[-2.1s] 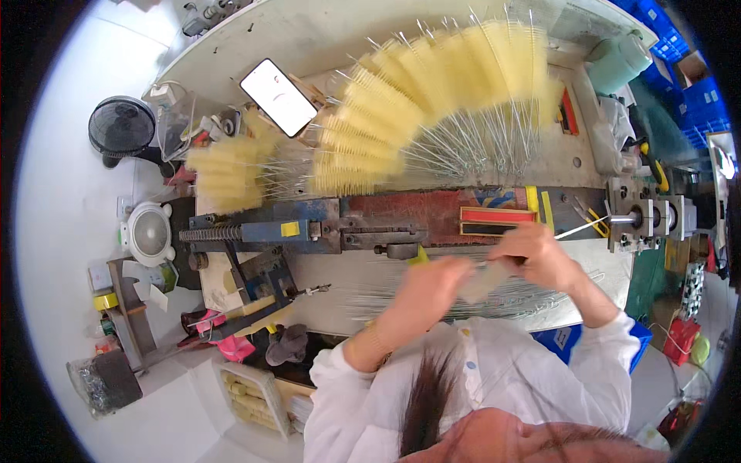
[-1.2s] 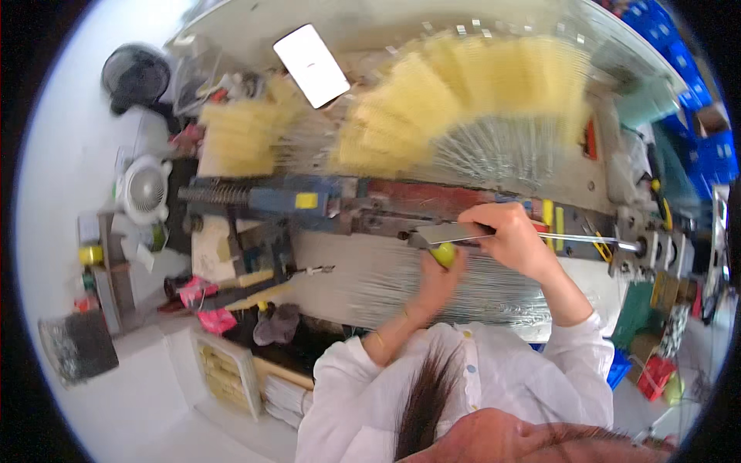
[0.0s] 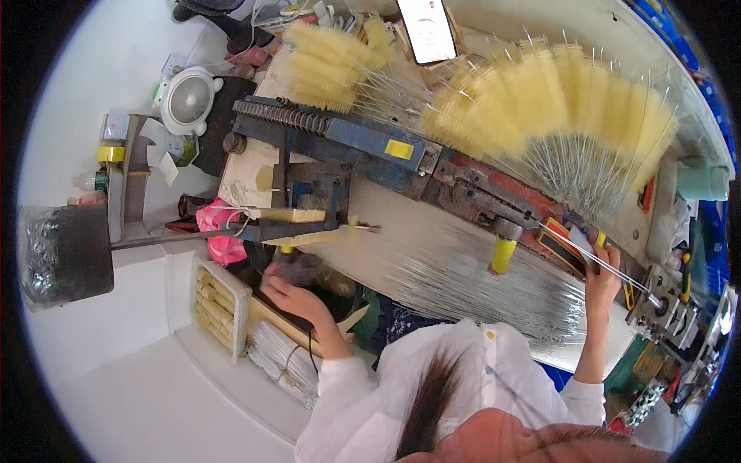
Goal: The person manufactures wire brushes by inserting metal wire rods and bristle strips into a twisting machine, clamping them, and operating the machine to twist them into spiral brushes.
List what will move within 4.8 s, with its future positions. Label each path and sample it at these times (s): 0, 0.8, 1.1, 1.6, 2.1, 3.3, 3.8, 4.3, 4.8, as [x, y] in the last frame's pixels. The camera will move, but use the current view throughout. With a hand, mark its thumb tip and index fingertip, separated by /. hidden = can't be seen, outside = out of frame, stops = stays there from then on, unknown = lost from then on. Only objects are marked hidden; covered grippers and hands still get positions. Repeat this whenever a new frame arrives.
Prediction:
flat metal spreading blade: [581, 242] [620, 258] [614, 267] [614, 226] [588, 248] [568, 243] [567, 282] [589, 266] [593, 324]
red and black bristle tray: [567, 249] [588, 241] [598, 216] [575, 252] [572, 249] [562, 246] [563, 248] [551, 246] [550, 244]
yellow bristle bunch 1: hidden [557, 274] [561, 236] [552, 242] [551, 241] [564, 248] [572, 251] [559, 248] [556, 248]
left hand: [266, 274]/[267, 266] [544, 283]/[532, 289] [561, 246]/[558, 260] [561, 288]/[572, 267] [555, 289]/[567, 248] [563, 289]/[569, 237] [557, 287]/[561, 228] [544, 226]/[548, 200] [545, 264]/[551, 247]
right hand: [591, 264]/[596, 244] [615, 261]/[618, 256] [610, 262]/[614, 247] [614, 247]/[611, 236] [595, 271]/[605, 256] [598, 277]/[604, 259] [592, 303]/[598, 285] [577, 334]/[599, 292] [582, 316]/[591, 306]

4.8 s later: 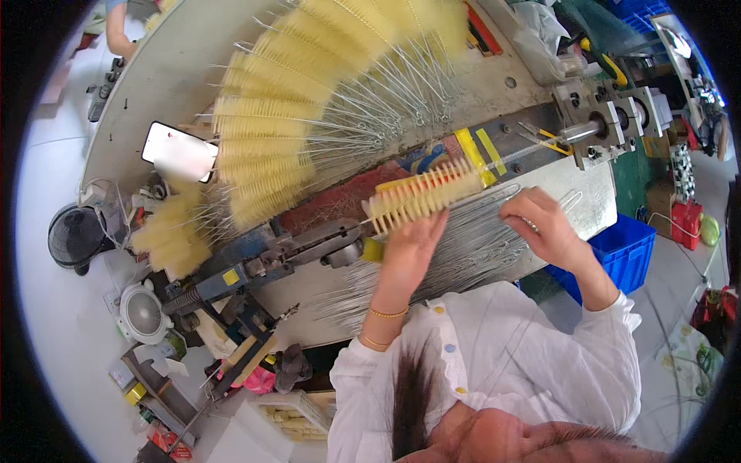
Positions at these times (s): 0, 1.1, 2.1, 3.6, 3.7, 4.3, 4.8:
flat metal spreading blade: [527, 222] [479, 165] hidden [381, 223] [384, 220] [490, 215] [474, 173]
clamp lever with yellow handle: [373, 250] [373, 250] [373, 250] [373, 250] [329, 274] [372, 253] [372, 253]
red and black bristle tray: [424, 190] [435, 184] [433, 187] hidden hidden [435, 185] [445, 179]
folded metal wire rod 1: [469, 177] [484, 139] hidden hidden hidden hidden hidden
folded metal wire rod 2: hidden hidden [495, 169] [464, 175] [459, 179] [445, 186] [445, 186]
yellow bristle bunch 1: [424, 196] [449, 148] hidden hidden hidden hidden hidden
left hand: [419, 225]/[423, 194] [463, 253]/[460, 244] [478, 206]/[456, 182] [416, 254]/[424, 263] [407, 238]/[415, 250] [401, 285]/[379, 264] [266, 392]/[269, 392]
right hand: [510, 224]/[506, 211] [497, 152]/[474, 128] [526, 144]/[520, 132] [403, 210]/[381, 203] [401, 214]/[378, 207] [510, 197]/[493, 182] [494, 169]/[470, 148]

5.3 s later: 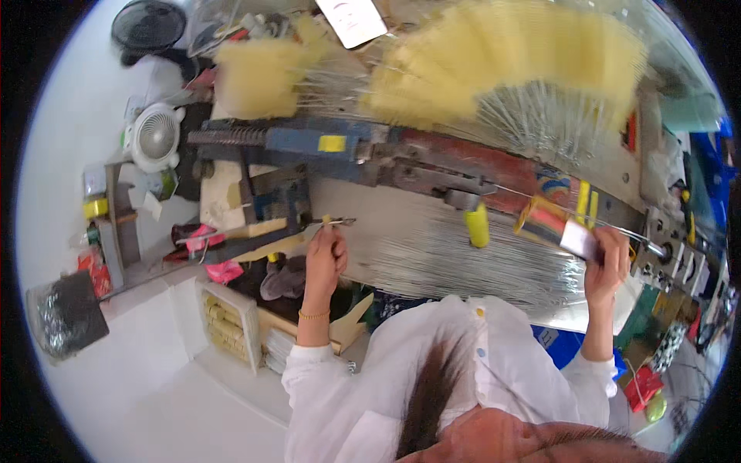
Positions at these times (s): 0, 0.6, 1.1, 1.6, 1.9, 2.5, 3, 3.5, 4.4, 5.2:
flat metal spreading blade: [581, 242] [596, 192] [586, 178] [557, 230] [556, 203] [551, 210] [556, 212] [562, 215] [556, 215] [564, 224]
red and black bristle tray: [558, 229] [576, 159] [548, 210] [546, 206] [546, 206] [550, 203] [547, 203] [546, 205] [551, 202] [555, 202]
yellow bristle bunch 2: [328, 221] [546, 188] [536, 205] [540, 197] [539, 198] [545, 198] [546, 200] [550, 203] [552, 202] [558, 203]
left hand: [326, 225]/[342, 235] [536, 201]/[537, 223] [545, 249]/[550, 217] [531, 248]/[542, 200] [530, 247]/[542, 195] [532, 238]/[550, 200] [532, 255]/[547, 200] [533, 252]/[544, 197] [532, 253]/[543, 194] [534, 238]/[540, 185]
right hand: [600, 249]/[598, 227] [602, 208]/[600, 189] [591, 201]/[584, 194] [561, 244]/[568, 228] [576, 224]/[580, 204] [568, 237]/[564, 210] [572, 245]/[574, 222] [579, 235]/[578, 213] [577, 244]/[576, 221] [592, 252]/[597, 232]

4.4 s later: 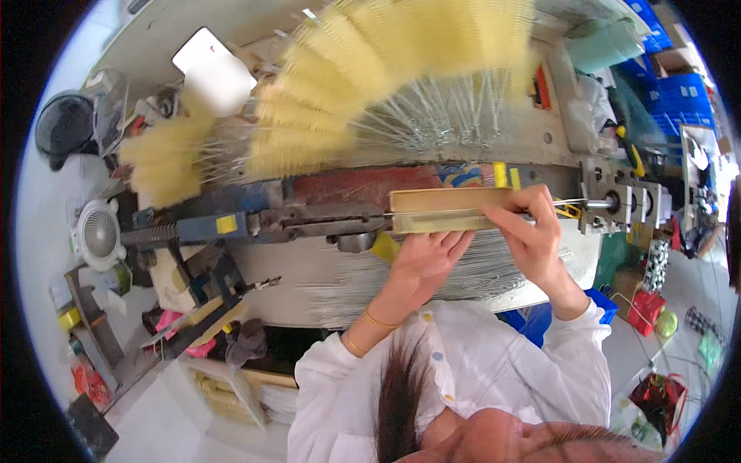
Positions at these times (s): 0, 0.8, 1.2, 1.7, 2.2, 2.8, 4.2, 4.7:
flat metal spreading blade: [469, 213] [480, 219] [490, 208] [545, 262] [461, 316] [509, 211] [474, 274] [422, 211]
clamp lever with yellow handle: [386, 248] [386, 248] [386, 248] [386, 248] [423, 268] [379, 247] [379, 247] [317, 278]
red and black bristle tray: [449, 211] [453, 210] [453, 210] [466, 197] [476, 198] stops
folded metal wire rod 2: [483, 208] [483, 208] [483, 208] [483, 208] [483, 208] [517, 168] hidden hidden
folded metal wire rod 3: hidden hidden hidden hidden hidden hidden [521, 234] [482, 207]
yellow bristle bunch 2: [447, 213] [452, 213] [457, 211] [491, 207] [491, 207] [486, 159] hidden hidden
left hand: [449, 263]/[449, 196] [445, 250]/[443, 188] [413, 201]/[418, 169] [450, 241]/[459, 223] [386, 269]/[384, 260] [452, 266]/[453, 256] [421, 268]/[427, 257] [347, 245]/[361, 262]
right hand: [503, 232]/[491, 213] [521, 235]/[518, 217] [517, 282]/[511, 232] [524, 262]/[542, 250] [435, 294]/[420, 249] [530, 176]/[527, 156] [498, 238]/[491, 237] [409, 219]/[403, 212]

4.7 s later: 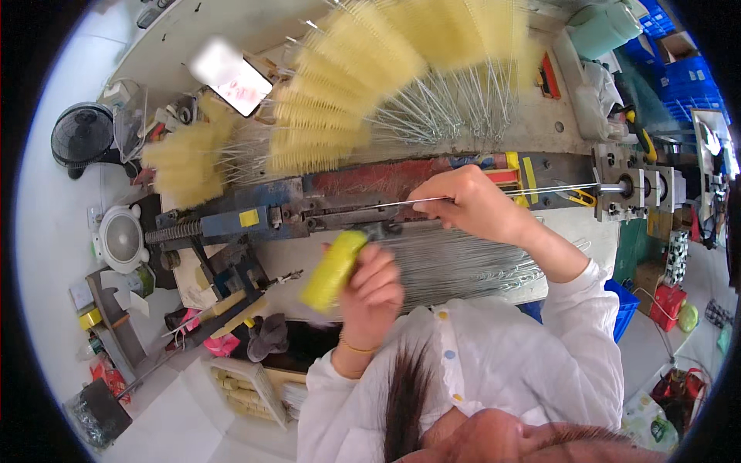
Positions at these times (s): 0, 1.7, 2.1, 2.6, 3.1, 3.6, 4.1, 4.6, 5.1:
flat metal spreading blade: [434, 200] [526, 170] [510, 189] [502, 142] [465, 225] [477, 203] [470, 195] [471, 191] [480, 195]
clamp lever with yellow handle: [333, 271] [398, 237] stops
red and black bristle tray: [492, 181] [502, 177] [458, 171] [469, 198] [465, 198] stops
yellow bristle bunch 3: hidden [387, 260] [439, 192] [442, 202] [438, 203] [450, 201] [452, 197] [460, 198] [461, 198]
left hand: [362, 238]/[376, 253] [393, 271]/[395, 279] [445, 203]/[458, 217] [473, 247]/[478, 209] [466, 254]/[468, 200] [465, 247]/[462, 188] [384, 217]/[448, 182] [361, 225]/[440, 180] [374, 230]/[444, 179]
right hand: [422, 209]/[416, 203] [546, 185]/[542, 171] [526, 178]/[516, 163] [510, 169]/[500, 159] [484, 227]/[480, 214] [509, 214]/[492, 193] [506, 206]/[496, 189] [512, 194]/[508, 180] [512, 205]/[505, 189]

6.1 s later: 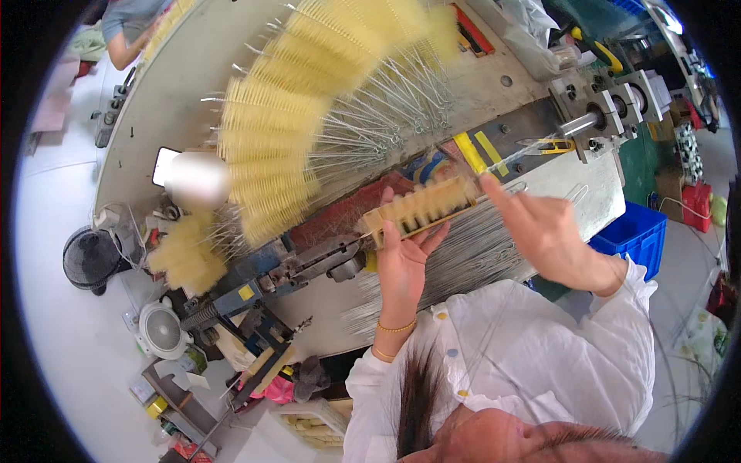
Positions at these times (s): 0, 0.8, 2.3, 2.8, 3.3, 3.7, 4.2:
flat metal spreading blade: [460, 163] [451, 270] [604, 148] [510, 173] [391, 237] [379, 231] [446, 202]
clamp lever with yellow handle: [370, 262] [415, 260] [362, 284] [362, 284] [362, 284] [403, 277] [392, 257]
red and black bristle tray: [420, 212] [423, 187] stops
folded metal wire rod 4: hidden hidden [527, 145] [505, 199] [452, 197] [446, 196] [469, 177]
yellow bristle bunch 3: [420, 208] [436, 196] hidden hidden hidden hidden hidden
left hand: [385, 221]/[394, 190] [385, 286]/[390, 288] [470, 219]/[459, 207] [457, 255]/[459, 247] [407, 265]/[414, 275] [397, 258]/[399, 247] [380, 315]/[343, 308]
right hand: [517, 229]/[494, 184] [440, 286]/[416, 257] [569, 106]/[567, 110] [518, 163]/[515, 165] [387, 240]/[376, 235] [379, 236]/[374, 232] [477, 181]/[453, 164]

